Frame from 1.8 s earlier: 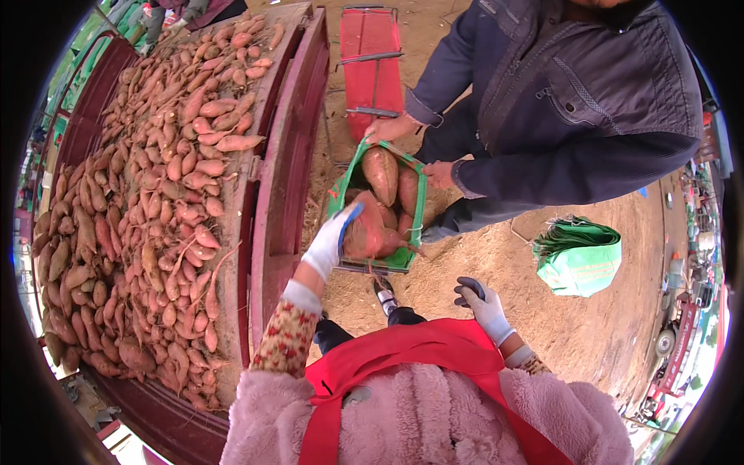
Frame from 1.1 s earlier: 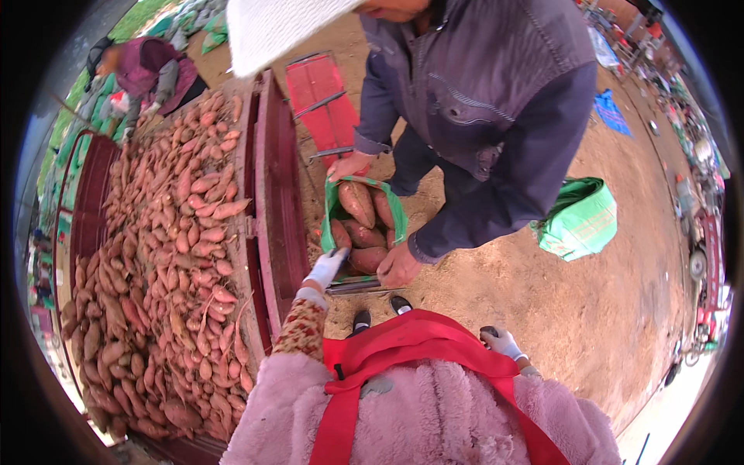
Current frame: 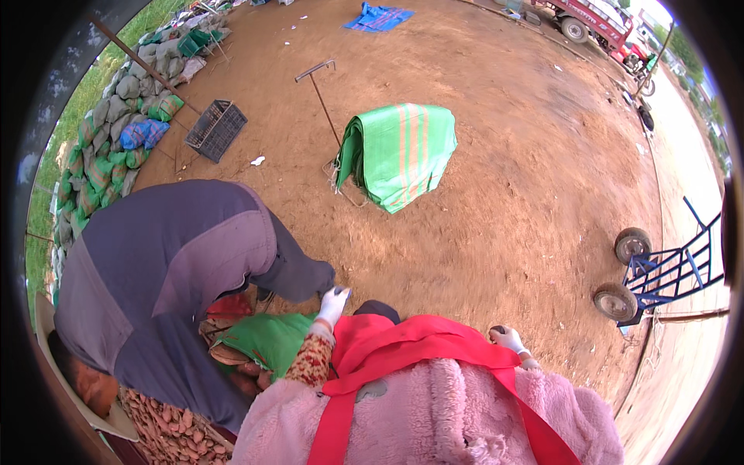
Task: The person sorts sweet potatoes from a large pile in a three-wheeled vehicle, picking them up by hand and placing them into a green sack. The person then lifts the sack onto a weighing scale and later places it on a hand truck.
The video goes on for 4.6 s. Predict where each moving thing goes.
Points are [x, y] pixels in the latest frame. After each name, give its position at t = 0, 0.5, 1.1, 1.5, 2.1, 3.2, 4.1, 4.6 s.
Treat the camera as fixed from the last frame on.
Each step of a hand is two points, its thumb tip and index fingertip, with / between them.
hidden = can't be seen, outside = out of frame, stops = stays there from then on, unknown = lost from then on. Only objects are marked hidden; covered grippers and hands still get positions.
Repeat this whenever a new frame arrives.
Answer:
empty green woven sack with orange stripes: [403, 151] [403, 151] [401, 153] [407, 152] [409, 142] [404, 195] [435, 382] [399, 377]
left hand: [347, 290]/[347, 294] [377, 220]/[373, 222] [400, 208]/[397, 212] [415, 182]/[419, 184] [363, 152]/[344, 150] [433, 249]/[433, 243] [465, 344]/[445, 360] [428, 414]/[426, 414]
right hand: [490, 331]/[489, 332] [505, 287]/[505, 289] [432, 205]/[433, 200] [427, 183]/[424, 184] [473, 98]/[461, 97] [409, 182]/[392, 180] [455, 355]/[453, 353] [363, 334]/[360, 333]

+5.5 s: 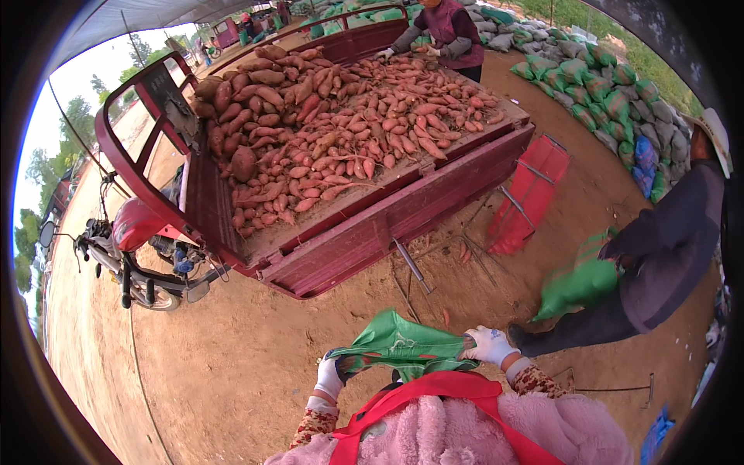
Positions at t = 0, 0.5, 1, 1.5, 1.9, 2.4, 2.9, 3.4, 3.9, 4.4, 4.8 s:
empty green woven sack with orange stripes: [401, 346] [387, 342] [378, 314] [405, 308] [360, 374] outside outside outside [97, 404] [81, 354] [75, 301]
metal sack-holder stand with two T-bars: [410, 285] [410, 285] [447, 256] [452, 275] [413, 321] [289, 422] [181, 447] [124, 423] [91, 365] [81, 319] [84, 271]
left hand: [340, 353]/[346, 350] [343, 359]/[336, 356] [391, 266]/[380, 271] [400, 302]/[401, 306] [366, 396]/[369, 400] outside outside outside [93, 412]/[93, 412] [73, 359]/[74, 360] [69, 301]/[69, 300]
right hand: [458, 361]/[467, 339] [475, 322]/[475, 311] [499, 213]/[504, 201] [515, 235]/[514, 233] [487, 266]/[485, 265] [306, 372]/[303, 367] [162, 403]/[163, 400] [111, 386]/[111, 383] [88, 333]/[88, 331] [82, 298]/[83, 295] [88, 259]/[91, 257]

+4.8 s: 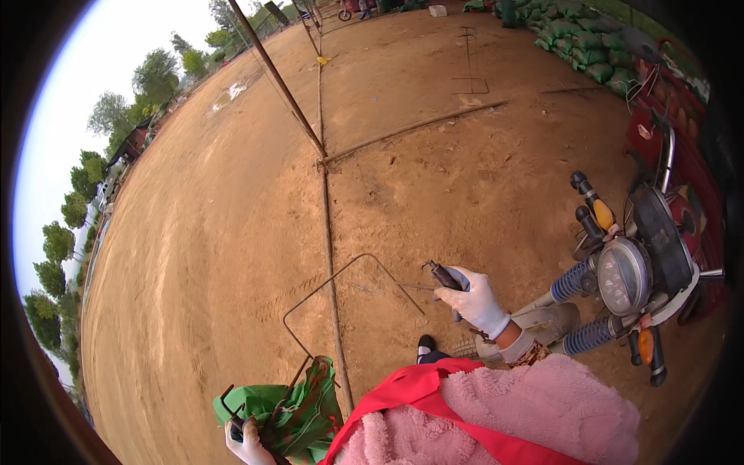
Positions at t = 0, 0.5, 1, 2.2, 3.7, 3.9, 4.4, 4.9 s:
empty green woven sack with orange stripes: [285, 416] [330, 198] [425, 83] [550, 51] [617, 93] [619, 87] [613, 91] [625, 92]
metal sack-holder stand with two T-bars: [346, 316] [422, 122] [500, 57] [589, 55] [634, 92] stops
left hand: [248, 421]/[238, 409] [300, 183]/[300, 181] [430, 75]/[426, 75] [561, 50]/[559, 50] [618, 82]/[617, 81] [618, 82]/[618, 84] [607, 78]/[607, 82] [631, 88]/[630, 88]
right hand: [436, 289]/[435, 276] [478, 157]/[481, 154] [551, 118]/[555, 120] [606, 92]/[610, 96] [631, 110]/[639, 113] [626, 95]/[631, 99] [627, 105]/[628, 106] [634, 99]/[637, 102]

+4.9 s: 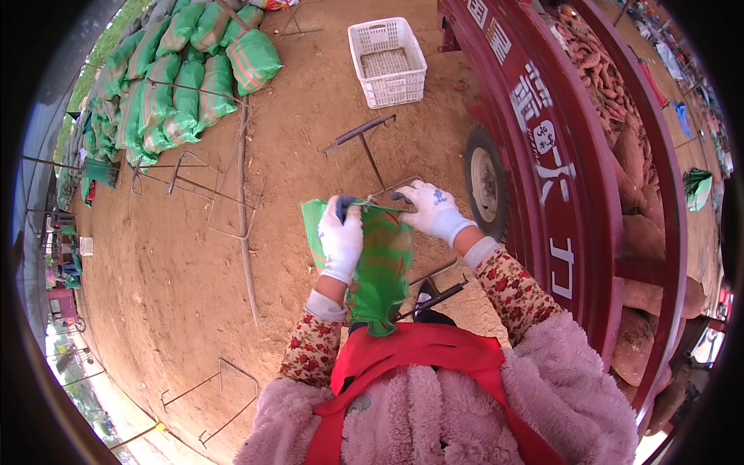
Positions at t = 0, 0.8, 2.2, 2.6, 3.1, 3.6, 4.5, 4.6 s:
empty green woven sack with orange stripes: [372, 262] [410, 243] [384, 194] [387, 198] [390, 197] [388, 195] [392, 206] [393, 208]
left hand: [356, 205]/[355, 204] [356, 268]/[341, 253] [326, 168]/[326, 156] [331, 180]/[327, 161] [330, 172]/[331, 156] [324, 174]/[325, 159] [341, 234]/[335, 228] [343, 239]/[337, 235]
right hand: [399, 221]/[398, 194] [437, 197]/[431, 192] [400, 132]/[393, 120] [404, 135]/[396, 117] [415, 138]/[407, 120] [401, 142]/[398, 122] [451, 187]/[446, 167] [450, 189]/[446, 168]

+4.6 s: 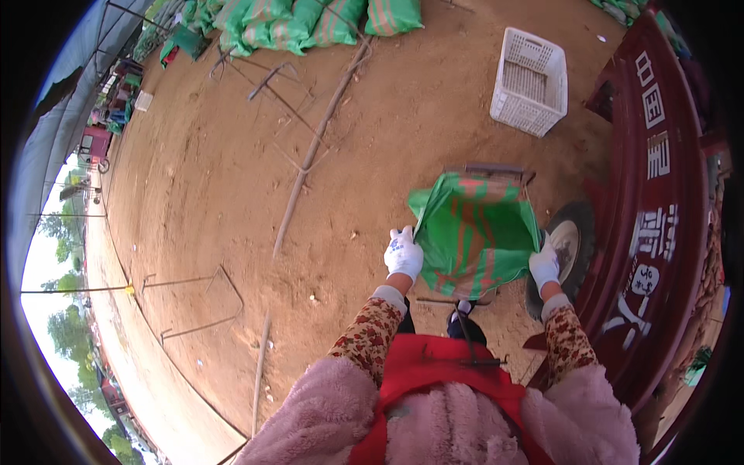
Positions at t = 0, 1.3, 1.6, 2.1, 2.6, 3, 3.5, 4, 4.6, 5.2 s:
empty green woven sack with orange stripes: [472, 235] [478, 249] [476, 249] [479, 247] [496, 261] stops
metal sack-holder stand with two T-bars: [467, 296] [480, 264] [479, 260] [485, 258] [486, 231] stops
left hand: [412, 243]/[408, 234] [440, 313]/[433, 327] [440, 310]/[439, 319] [442, 303]/[446, 303] [346, 306]/[350, 303] [308, 256]/[315, 257] [318, 130]/[321, 133] [368, 61]/[369, 64] [418, 7]/[418, 11] [428, 10]/[426, 13]
right hand: [533, 252]/[541, 230] [519, 312]/[512, 318] [524, 307]/[511, 311] [522, 306]/[511, 306] [509, 332]/[492, 338] [462, 286]/[463, 302] [558, 127]/[574, 130] unknown

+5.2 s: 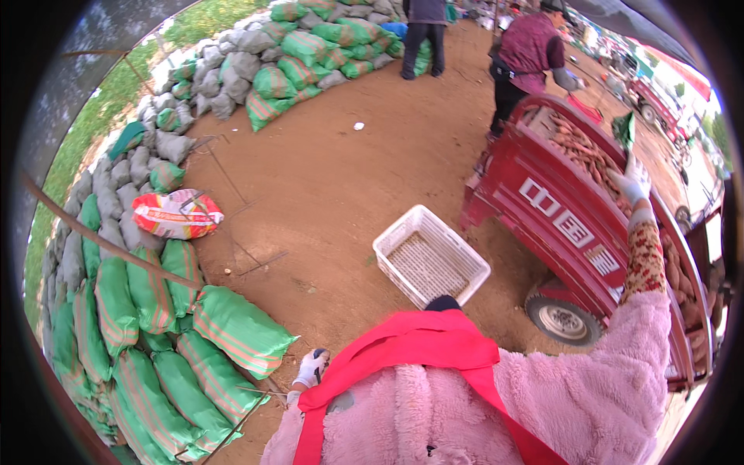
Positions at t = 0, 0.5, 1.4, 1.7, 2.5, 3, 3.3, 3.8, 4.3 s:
metal sack-holder stand with two T-bars: outside outside outside outside outside outside outside outside [432, 444]
left hand: [327, 352]/[328, 356] [326, 360]/[328, 365] outside outside outside outside outside outside outside
right hand: [610, 171]/[629, 150] [622, 170]/[631, 151] [592, 172]/[601, 150] [550, 337]/[554, 316] outside outside outside outside [526, 457]/[528, 452]

